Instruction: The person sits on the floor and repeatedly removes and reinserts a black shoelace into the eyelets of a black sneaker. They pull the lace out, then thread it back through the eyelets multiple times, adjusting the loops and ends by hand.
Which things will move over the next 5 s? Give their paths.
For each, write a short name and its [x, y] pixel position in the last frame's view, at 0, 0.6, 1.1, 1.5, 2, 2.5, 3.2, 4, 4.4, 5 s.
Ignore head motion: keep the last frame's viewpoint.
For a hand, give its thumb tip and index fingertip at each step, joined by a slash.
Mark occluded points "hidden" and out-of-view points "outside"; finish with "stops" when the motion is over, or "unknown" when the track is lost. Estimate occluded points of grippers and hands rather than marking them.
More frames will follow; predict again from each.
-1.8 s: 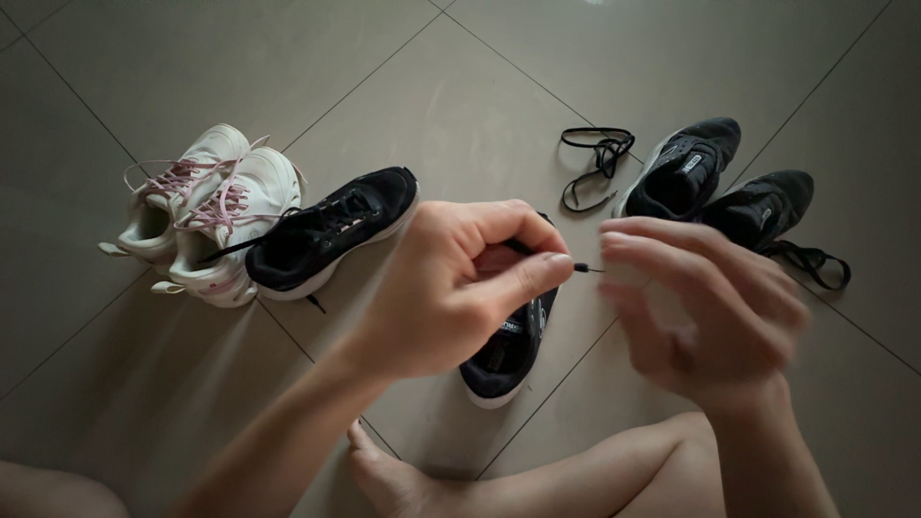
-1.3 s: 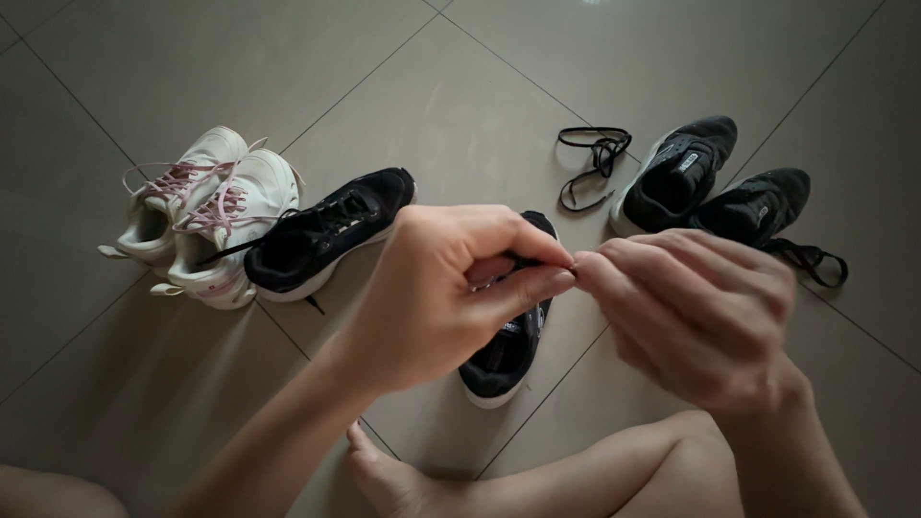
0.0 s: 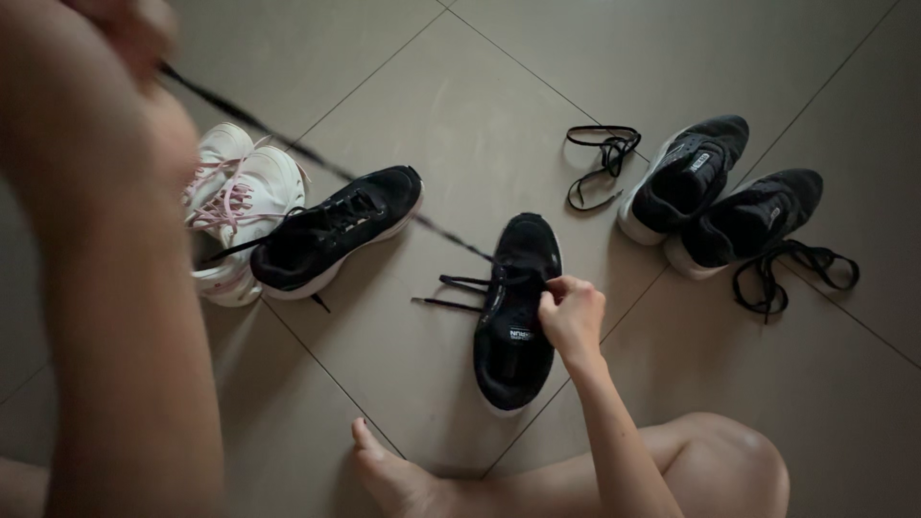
black sneaker with white sole: [517, 312] [524, 356] [525, 377] [520, 382] [507, 341] [529, 292] [538, 283] [537, 284] [518, 305] [508, 330]
black shoelace of the sneaker: [367, 187] [540, 300] [539, 316] [563, 345] [405, 283] [461, 264] [437, 253] [477, 245] [452, 283] [455, 289]
left hand: outside [531, 307]/[522, 304] [525, 330]/[514, 330] [561, 365]/[545, 358] [552, 364]/[532, 361] [544, 322]/[542, 316] [550, 357]/[549, 350] [539, 339]/[528, 335] [525, 305]/[520, 305] [538, 314]/[533, 309]
right hand: [547, 289]/[550, 282] [580, 301]/[564, 294] [591, 362]/[557, 347] [589, 371]/[571, 362] [582, 366]/[572, 356] [565, 338]/[561, 322] [604, 366]/[592, 346] [566, 356]/[563, 344] [537, 313]/[528, 308] [551, 319]/[542, 316]

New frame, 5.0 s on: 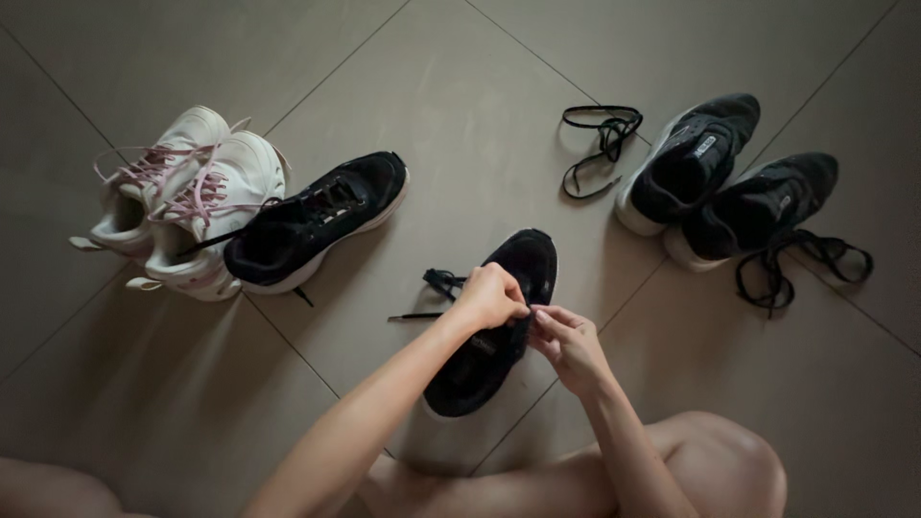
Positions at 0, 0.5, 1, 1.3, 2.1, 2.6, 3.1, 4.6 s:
black shoelace of the sneaker: [440, 285] [449, 285] [437, 303] stops
left hand: [527, 311]/[523, 305] [534, 297]/[529, 297] [521, 297]/[514, 302] [509, 287]/[509, 291] [516, 301]/[514, 297] [511, 293]/[512, 290] [517, 296]/[515, 293] [519, 300]/[513, 289]
right hand: [541, 316]/[532, 312] [542, 309]/[536, 306] [525, 302]/[529, 297] [524, 302]/[520, 296] [524, 303]/[526, 299] [528, 296]/[526, 291] [527, 303]/[527, 298] [529, 297]/[532, 295]

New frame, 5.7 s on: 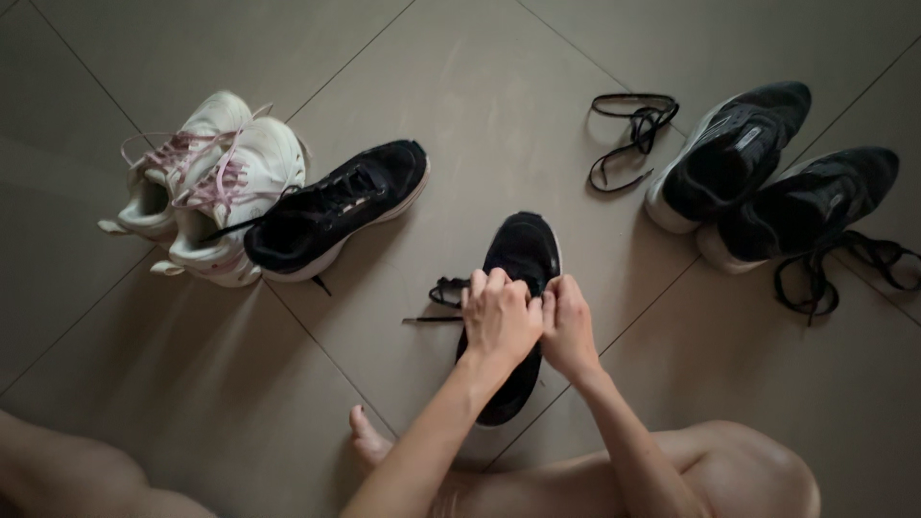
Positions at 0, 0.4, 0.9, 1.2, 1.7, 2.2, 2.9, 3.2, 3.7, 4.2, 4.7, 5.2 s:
black shoelace of the sneaker: [448, 294] [449, 291] [449, 295] [449, 293] [448, 291] [449, 293] [451, 290] [451, 284] [450, 289] [452, 288] [456, 278] [456, 274]
left hand: [538, 298]/[524, 299] [531, 295]/[526, 296] [534, 296]/[529, 298] [534, 296]/[530, 298] [533, 293]/[530, 296] [534, 293]/[530, 294] [535, 294]/[531, 297] [535, 292]/[531, 292] [531, 293]/[531, 294] [541, 301]/[536, 293] [546, 292]/[544, 291] [540, 284]/[546, 267]
right hand: [546, 293]/[550, 295] [546, 289]/[545, 296] [543, 292]/[546, 288] [548, 289]/[551, 288] [548, 286]/[544, 293] [542, 285]/[542, 284] [549, 290]/[545, 298] [549, 289]/[545, 299] [542, 294]/[543, 288] [549, 292]/[548, 295] [552, 289]/[548, 294] [523, 317]/[552, 274]

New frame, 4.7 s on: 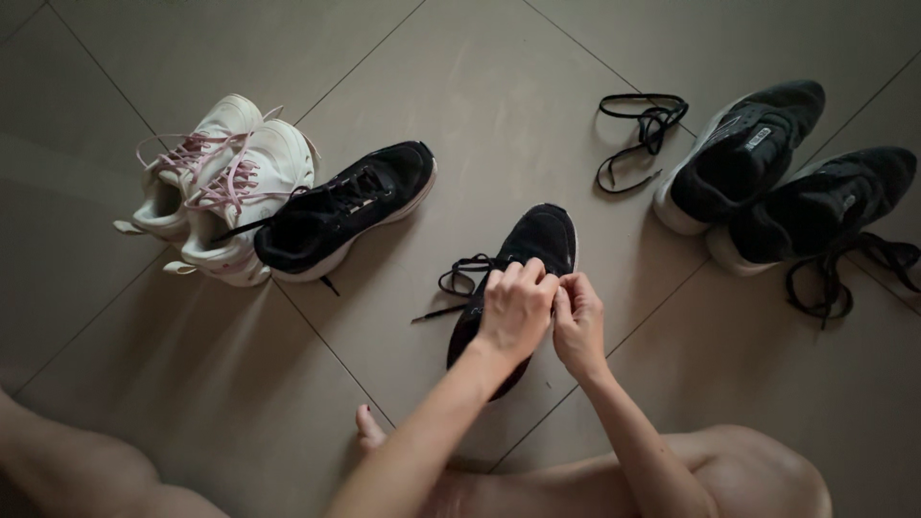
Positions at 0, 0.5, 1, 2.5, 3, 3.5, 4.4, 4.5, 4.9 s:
black sneaker with white sole: [517, 301] [512, 302] [529, 303] [564, 314] [564, 320] [560, 326] [558, 310] [557, 310] [543, 320]
black shoelace of the sneaker: [462, 276] [462, 272] [554, 278] [495, 323] [465, 313] [505, 341] [462, 247] [473, 291] [364, 314]
left hand: [552, 290]/[551, 289] [546, 282]/[553, 265] [545, 270]/[555, 257] [544, 259]/[541, 260] [547, 269]/[547, 268] [550, 264]/[547, 263] [321, 190]/[322, 211] [277, 182]/[279, 196] [84, 291]/[121, 273]
right hand: [559, 287]/[554, 292] [528, 315]/[558, 272] [563, 297]/[564, 279] [561, 283]/[560, 273] [554, 291]/[561, 292] [554, 296]/[558, 298] [595, 284]/[603, 265] [592, 287]/[601, 259] [562, 287]/[565, 257]

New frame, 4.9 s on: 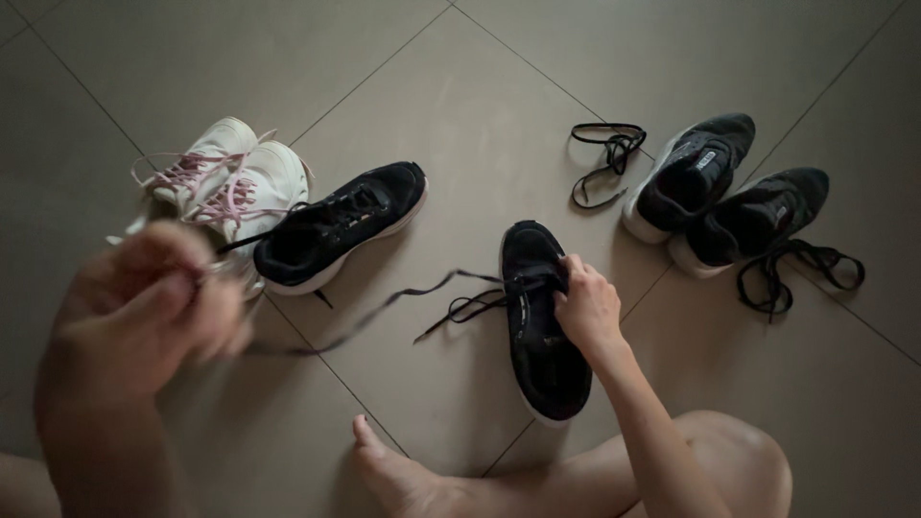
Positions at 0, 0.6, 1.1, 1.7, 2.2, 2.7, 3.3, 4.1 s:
black sneaker with white sole: [544, 322] [554, 307] [549, 315] [547, 316] [546, 350] [546, 350] [546, 350] [538, 314]
black shoelace of the sneaker: [417, 291] [619, 256] [594, 246] [465, 281] [486, 330] [659, 302] [651, 345] [564, 268]
left hand: [178, 262]/[211, 247] [572, 129]/[544, 124] [513, 284]/[505, 288] [302, 269]/[298, 286] [456, 314]/[458, 302] [652, 263]/[627, 242] [652, 270]/[628, 240] [513, 298]/[514, 292]
right hand: [558, 293]/[560, 265] [520, 318]/[532, 314] [536, 323]/[540, 305] [524, 312]/[548, 302] [545, 305]/[516, 274] [801, 204]/[717, 193] [708, 273]/[688, 300] [543, 294]/[542, 296]

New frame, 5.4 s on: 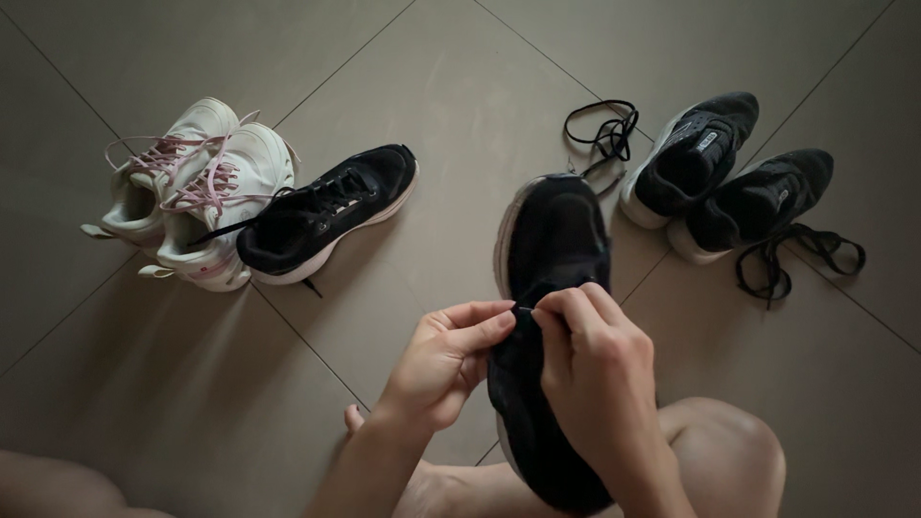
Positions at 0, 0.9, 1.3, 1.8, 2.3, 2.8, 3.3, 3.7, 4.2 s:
black sneaker with white sole: [551, 331] [503, 319] [502, 322] [513, 323] [515, 326] [507, 330] [511, 329] stops
black shoelace of the sneaker: [535, 295] [544, 281] [551, 288] [458, 269] [409, 280] [398, 341] [390, 342] [380, 339] [557, 237]
left hand: [501, 315]/[516, 308] [491, 299]/[491, 293] [473, 283]/[476, 279] [386, 248]/[399, 248] [99, 262]/[105, 266] [238, 321]/[225, 303] [496, 282]/[491, 271] [496, 261]/[491, 259] [519, 264]/[514, 261]
right hand: [542, 311]/[545, 310] [502, 295]/[507, 298] [489, 282]/[492, 275] [523, 327]/[572, 271] [545, 335]/[569, 304] [532, 294]/[534, 254] [519, 283]/[518, 267] [509, 262]/[507, 243] [562, 219]/[578, 216]

